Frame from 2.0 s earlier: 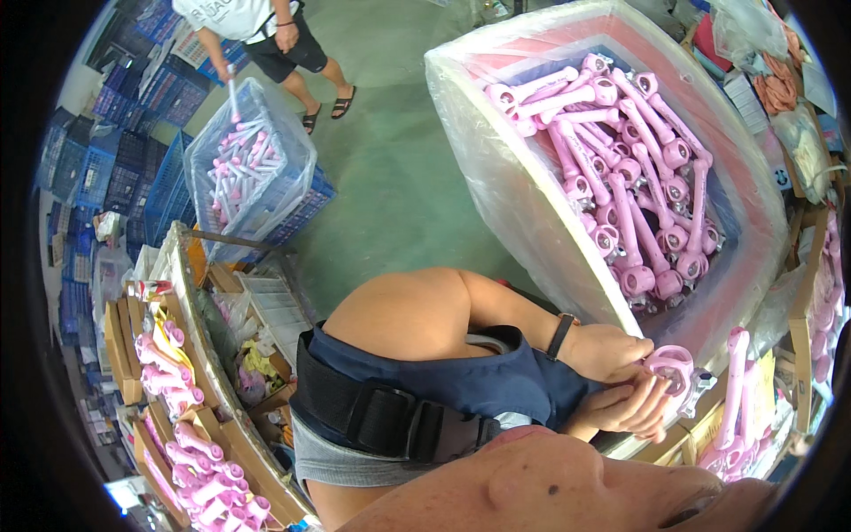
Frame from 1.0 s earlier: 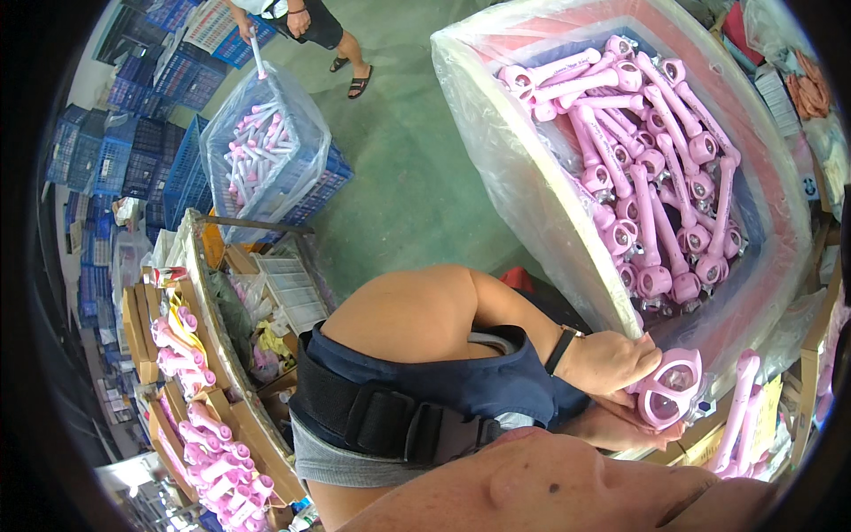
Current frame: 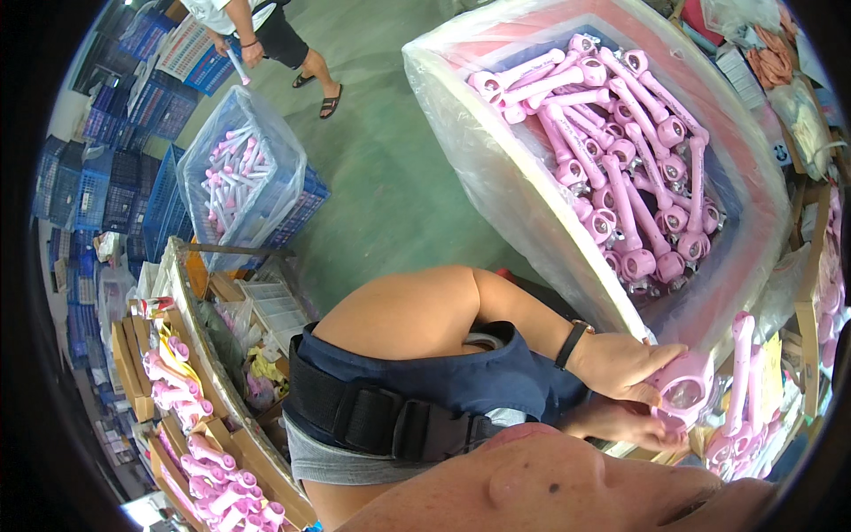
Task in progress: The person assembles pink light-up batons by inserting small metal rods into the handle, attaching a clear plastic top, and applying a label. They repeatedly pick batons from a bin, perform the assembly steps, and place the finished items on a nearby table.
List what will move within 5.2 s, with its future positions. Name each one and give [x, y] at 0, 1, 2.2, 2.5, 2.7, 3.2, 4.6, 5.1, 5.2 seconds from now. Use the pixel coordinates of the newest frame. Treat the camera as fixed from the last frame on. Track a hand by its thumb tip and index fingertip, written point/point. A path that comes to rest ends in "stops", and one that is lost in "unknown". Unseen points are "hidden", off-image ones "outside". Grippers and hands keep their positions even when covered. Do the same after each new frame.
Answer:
pink baton with silver crown: [672, 390] [618, 392] [624, 413] [621, 417] [630, 416] [619, 419] [620, 424] [623, 435] [625, 437]
orange cloth: hidden hidden hidden hidden hidden hidden [547, 431] [540, 446] [538, 454]
left hand: [646, 405]/[676, 344] [646, 401]/[672, 383] [623, 440]/[661, 411] [635, 440]/[658, 423] [699, 396]/[691, 417] [614, 443]/[636, 428] [681, 411]/[703, 378] [674, 408]/[703, 398] [681, 401]/[706, 399]
right hand: [690, 443]/[700, 414] [668, 442]/[679, 419] [542, 391]/[574, 398] [536, 395]/[569, 402] [533, 397]/[569, 404] [533, 401]/[565, 401] [529, 416]/[561, 412] [523, 439]/[555, 416] [530, 445]/[563, 419]

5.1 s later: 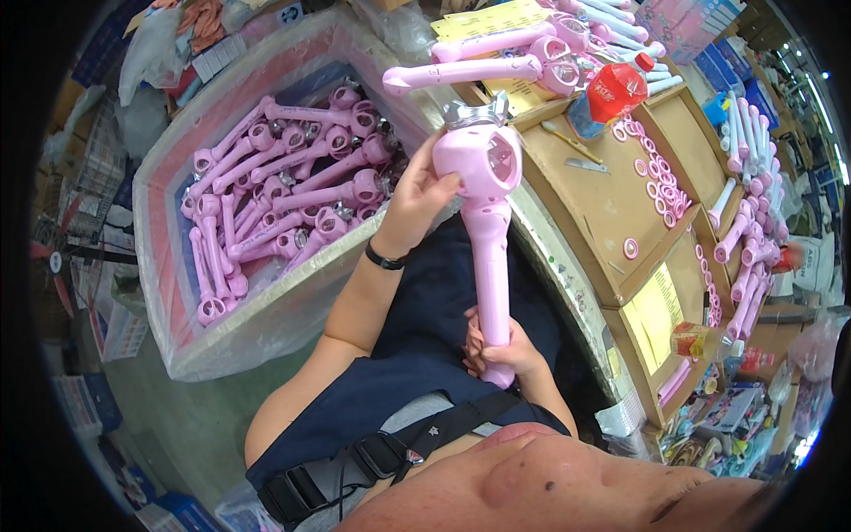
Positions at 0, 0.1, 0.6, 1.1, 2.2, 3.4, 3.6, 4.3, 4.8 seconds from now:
pink baton with silver crown: [488, 239] [489, 238] [481, 215] [477, 209] [416, 217] [459, 229] [461, 226] [456, 234] [467, 233]
small screwdriver: [592, 242] [592, 242] [592, 242] [592, 242] hidden [530, 251] [530, 251] [531, 260] [527, 273]
orange cloth: [473, 348] [475, 354] hidden hidden [636, 215] stops
left hand: [452, 180]/[453, 136] [443, 173]/[454, 133] [461, 172]/[429, 138] [425, 177]/[433, 147] [407, 172]/[470, 167] [455, 179]/[479, 184] [467, 187]/[477, 178] [486, 233]/[462, 188] [491, 256]/[459, 193]
right hand: [481, 353]/[467, 312] [485, 349]/[469, 306] [494, 313]/[511, 272] [485, 307]/[510, 266] [629, 234]/[630, 231] [526, 264]/[544, 253] [527, 264]/[543, 254] [538, 265]/[543, 264] [536, 281]/[533, 279]

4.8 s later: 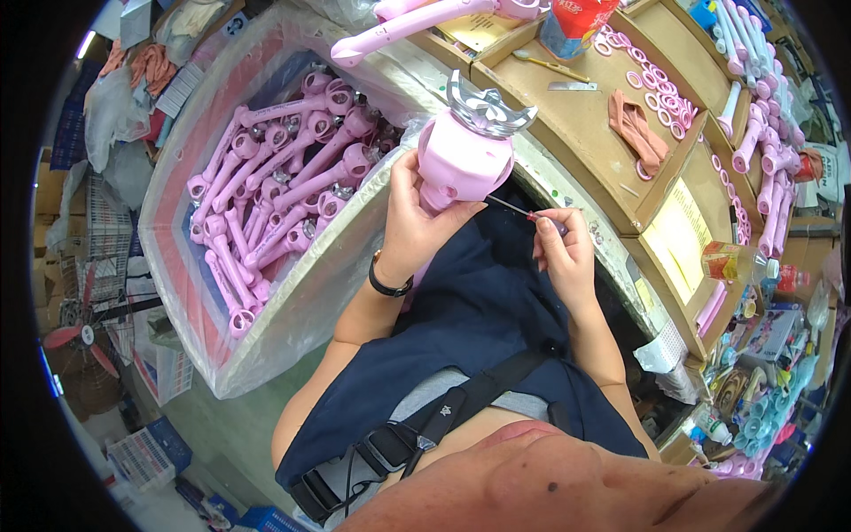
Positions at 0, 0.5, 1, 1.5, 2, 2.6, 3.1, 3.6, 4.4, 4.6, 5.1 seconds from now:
pink baton with silver crown: [449, 186] [446, 187] [447, 200] [455, 184] [453, 151] [468, 169] [464, 166] [471, 164] [459, 179] [453, 179] [449, 170]
small screwdriver: [529, 214] [528, 212] [524, 211] [518, 214] [520, 251] [522, 250] [545, 181] [530, 237] [516, 240] [519, 230] [531, 194]
left hand: [481, 205]/[432, 147] [465, 186]/[433, 138] [462, 172]/[445, 131] [479, 200]/[432, 135] [436, 152]/[471, 132] [488, 185]/[490, 159] [479, 181]/[474, 141] [479, 168]/[480, 133] [438, 167]/[471, 130] [406, 149]/[462, 126] [431, 156]/[444, 126]
right hand: [539, 222]/[537, 219] [541, 217]/[542, 225] [526, 222]/[540, 212] [528, 216]/[522, 229] [466, 269]/[499, 253] [476, 270]/[507, 249] [497, 192]/[521, 184] [467, 270]/[498, 252] [478, 262]/[496, 242] [530, 218]/[527, 216] [539, 211]/[546, 196]

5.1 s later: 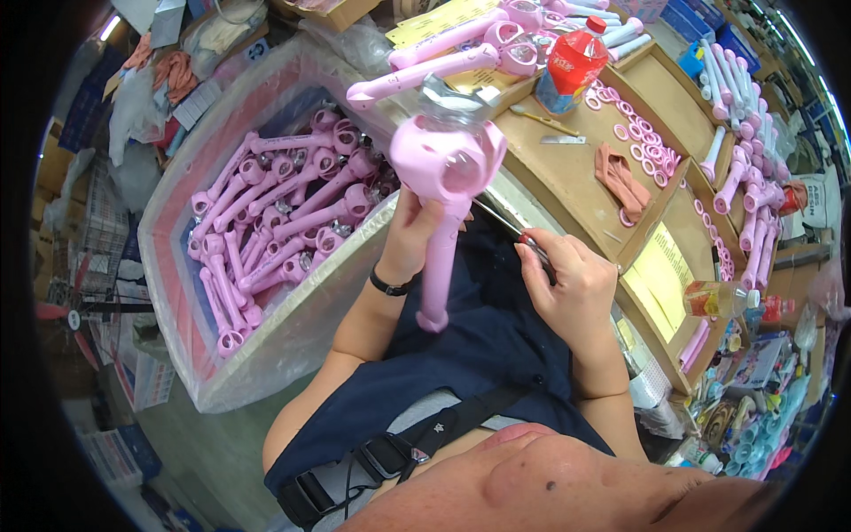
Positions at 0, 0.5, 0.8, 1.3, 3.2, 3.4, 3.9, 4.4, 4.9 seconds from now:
pink baton with silver crown: [447, 213] [453, 214] [436, 209] [441, 199] [432, 205] [436, 194] [461, 209] [456, 229] [400, 244]
small screwdriver: [519, 235] [512, 240] [518, 243] [499, 294] [529, 280] [523, 283] [515, 285] [584, 207] [579, 199]
left hand: [432, 198]/[444, 172] [462, 234]/[430, 164] [433, 208]/[424, 169] [397, 162]/[455, 141] [370, 154]/[434, 138] [387, 175]/[444, 159] [460, 200]/[464, 168] [449, 225]/[456, 200] [374, 263]/[425, 220]
right hand: [525, 251]/[532, 238] [523, 253]/[516, 254] [529, 267]/[537, 259] [457, 316]/[484, 300] [508, 303]/[508, 297] [480, 318]/[506, 297] [499, 317]/[503, 305] [581, 220]/[590, 219] [654, 228]/[666, 221]

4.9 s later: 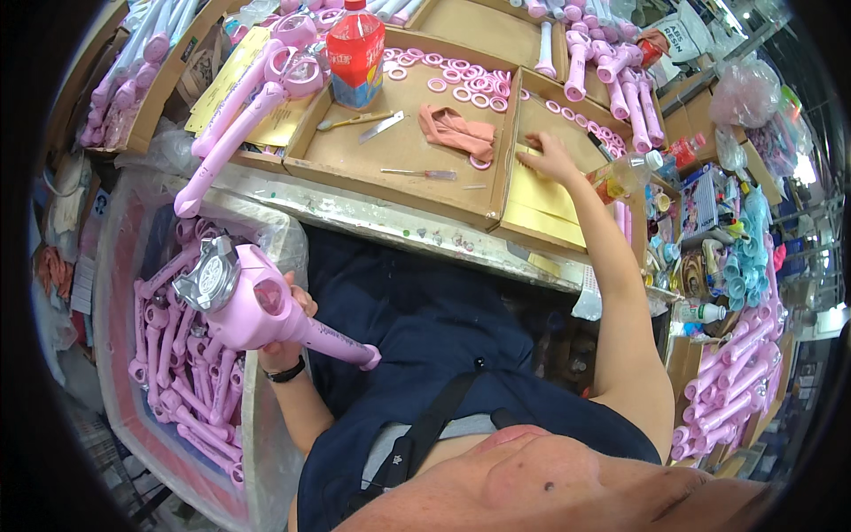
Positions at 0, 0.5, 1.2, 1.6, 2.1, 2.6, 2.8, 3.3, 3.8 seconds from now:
pink baton with silver crown: [282, 322] [318, 313] [315, 305] [314, 306] [308, 308] [308, 304] [307, 303] [294, 297] [311, 289]
yellow label sheet: [543, 206] [543, 206] [532, 197] [534, 184] [554, 179] [534, 187] [522, 199] stops
left hand: [269, 354]/[291, 285] [290, 348]/[286, 279] [292, 335]/[287, 269] [250, 352]/[247, 285] [265, 349]/[258, 288] [269, 340]/[263, 282] [269, 341]/[263, 281] [249, 345]/[243, 285] [299, 306]/[285, 278]
right hand: [519, 150]/[528, 138] [521, 160]/[528, 147] [539, 153]/[535, 160] [589, 142]/[566, 154] [594, 141]/[576, 145] [596, 137]/[581, 151] [593, 137]/[581, 148] [542, 180]/[550, 175] [402, 240]/[406, 234]

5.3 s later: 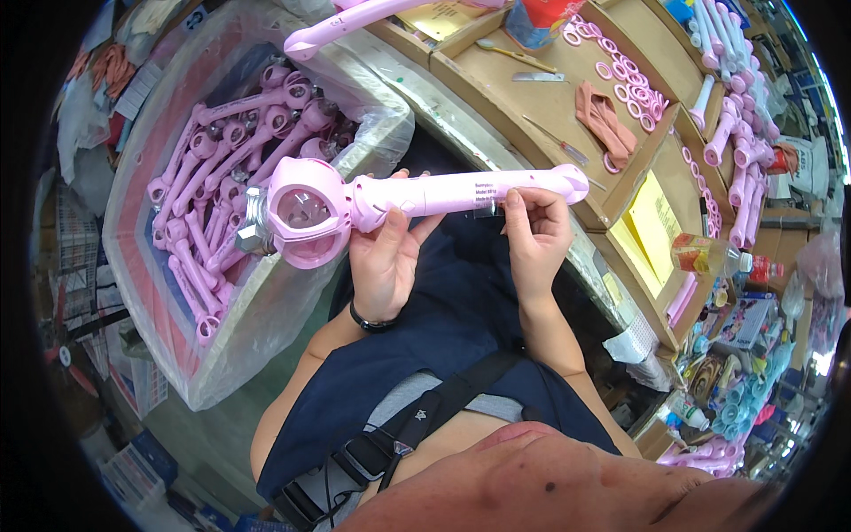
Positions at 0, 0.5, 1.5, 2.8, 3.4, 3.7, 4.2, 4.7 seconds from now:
pink baton with silver crown: [406, 197] [386, 198] [459, 99] [750, 141] [744, 148] stops
clear printed label: [489, 199] [477, 199] [473, 175] hidden hidden hidden hidden hidden
left hand: [391, 210]/[377, 171] [368, 213]/[347, 163] [485, 107]/[527, 144] [345, 260]/[367, 263] [514, 339]/[503, 317] [494, 359]/[482, 338] [496, 373]/[483, 348] [499, 380]/[489, 355]
right hand: [511, 197]/[518, 194] [538, 190]/[579, 170] [453, 257]/[448, 234] [727, 149]/[726, 165] [485, 246]/[472, 246] [450, 281]/[448, 281] [461, 287]/[459, 287] [479, 298]/[481, 297]

